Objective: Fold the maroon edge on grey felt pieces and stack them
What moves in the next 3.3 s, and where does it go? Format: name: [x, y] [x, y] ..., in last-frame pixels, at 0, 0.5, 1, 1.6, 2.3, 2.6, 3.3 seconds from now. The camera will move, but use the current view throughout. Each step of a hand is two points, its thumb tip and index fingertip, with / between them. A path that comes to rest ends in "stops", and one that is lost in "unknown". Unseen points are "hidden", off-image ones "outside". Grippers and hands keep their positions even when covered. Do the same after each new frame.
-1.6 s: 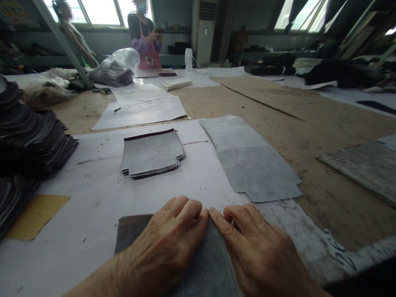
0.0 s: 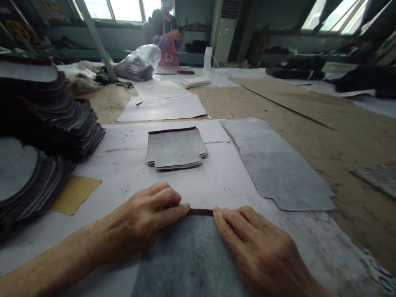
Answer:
grey felt piece with maroon edge: [192, 260] [186, 255] [178, 249] [180, 247] [180, 256] stops
left hand: [172, 210]/[195, 212] [174, 216]/[188, 218] [151, 207]/[171, 211] [157, 213]/[169, 215] [146, 208]/[162, 208] [140, 211]/[160, 207] [143, 257]/[161, 233]
right hand: [233, 229]/[214, 213] [217, 228]/[202, 208] [201, 222]/[185, 207] [183, 217]/[170, 216] [182, 216]/[165, 209] [181, 214]/[160, 206] [183, 215]/[157, 206]

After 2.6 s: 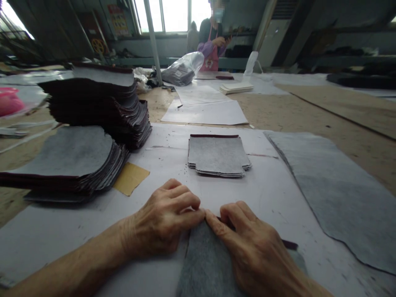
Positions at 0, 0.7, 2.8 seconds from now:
grey felt piece with maroon edge: [229, 271] [227, 274] [240, 236]
left hand: [188, 212]/[206, 214] [190, 259]/[205, 240] [192, 187]/[188, 202]
right hand: [229, 227]/[204, 212] [226, 228]/[201, 211] [285, 193]/[290, 211]

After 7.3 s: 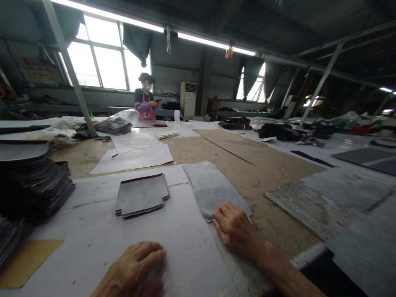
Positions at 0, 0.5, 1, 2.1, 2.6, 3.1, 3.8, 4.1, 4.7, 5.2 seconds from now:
grey felt piece with maroon edge: [221, 198] [223, 197] [222, 197] [210, 252] outside [126, 289] [134, 277] [136, 274] [137, 276] [124, 282]
right hand: [216, 219]/[214, 224] [222, 204]/[216, 204] [227, 197]/[227, 211] [204, 270]/[195, 267] unknown

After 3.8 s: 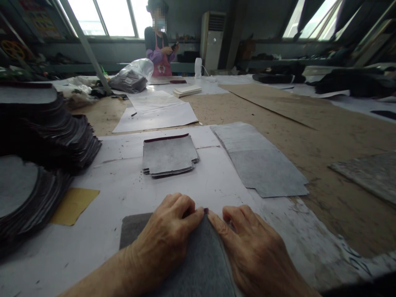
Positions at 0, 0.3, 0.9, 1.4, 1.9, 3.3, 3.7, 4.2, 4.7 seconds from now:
grey felt piece with maroon edge: [183, 264] [183, 263] [184, 265] [174, 266] [172, 265] [150, 267] [151, 263] [149, 260] [153, 259]
left hand: [195, 216]/[210, 213] [200, 225]/[211, 214] [187, 217]/[203, 212] [170, 222]/[185, 214] [173, 227]/[186, 216] [122, 224]/[145, 220] [127, 232]/[147, 222] [109, 239]/[132, 233] [112, 273]/[134, 251]
right hand: [229, 229]/[210, 214] [229, 227]/[212, 214] [230, 230]/[208, 212] [219, 235]/[204, 219] [224, 205]/[210, 200] [168, 230]/[158, 221] [162, 228]/[152, 218] [155, 229]/[140, 228] [157, 227]/[130, 222]

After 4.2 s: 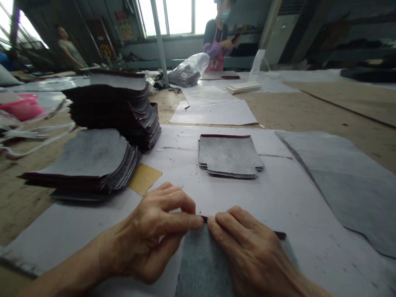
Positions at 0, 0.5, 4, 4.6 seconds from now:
grey felt piece with maroon edge: [226, 271] [226, 270] [250, 227] [225, 156]
left hand: [186, 228]/[207, 232] [185, 262]/[204, 250] [225, 204]/[225, 203] [230, 134]/[224, 134]
right hand: [225, 236]/[205, 227] [222, 232]/[194, 216] [268, 190]/[263, 201] [261, 191]/[255, 192]

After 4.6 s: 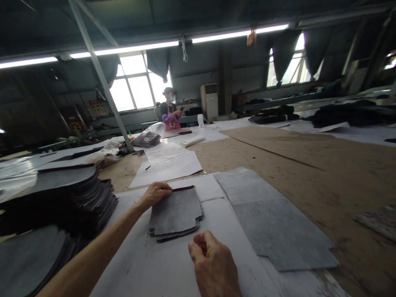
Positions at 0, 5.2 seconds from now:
left hand: [174, 189]/[172, 190] outside

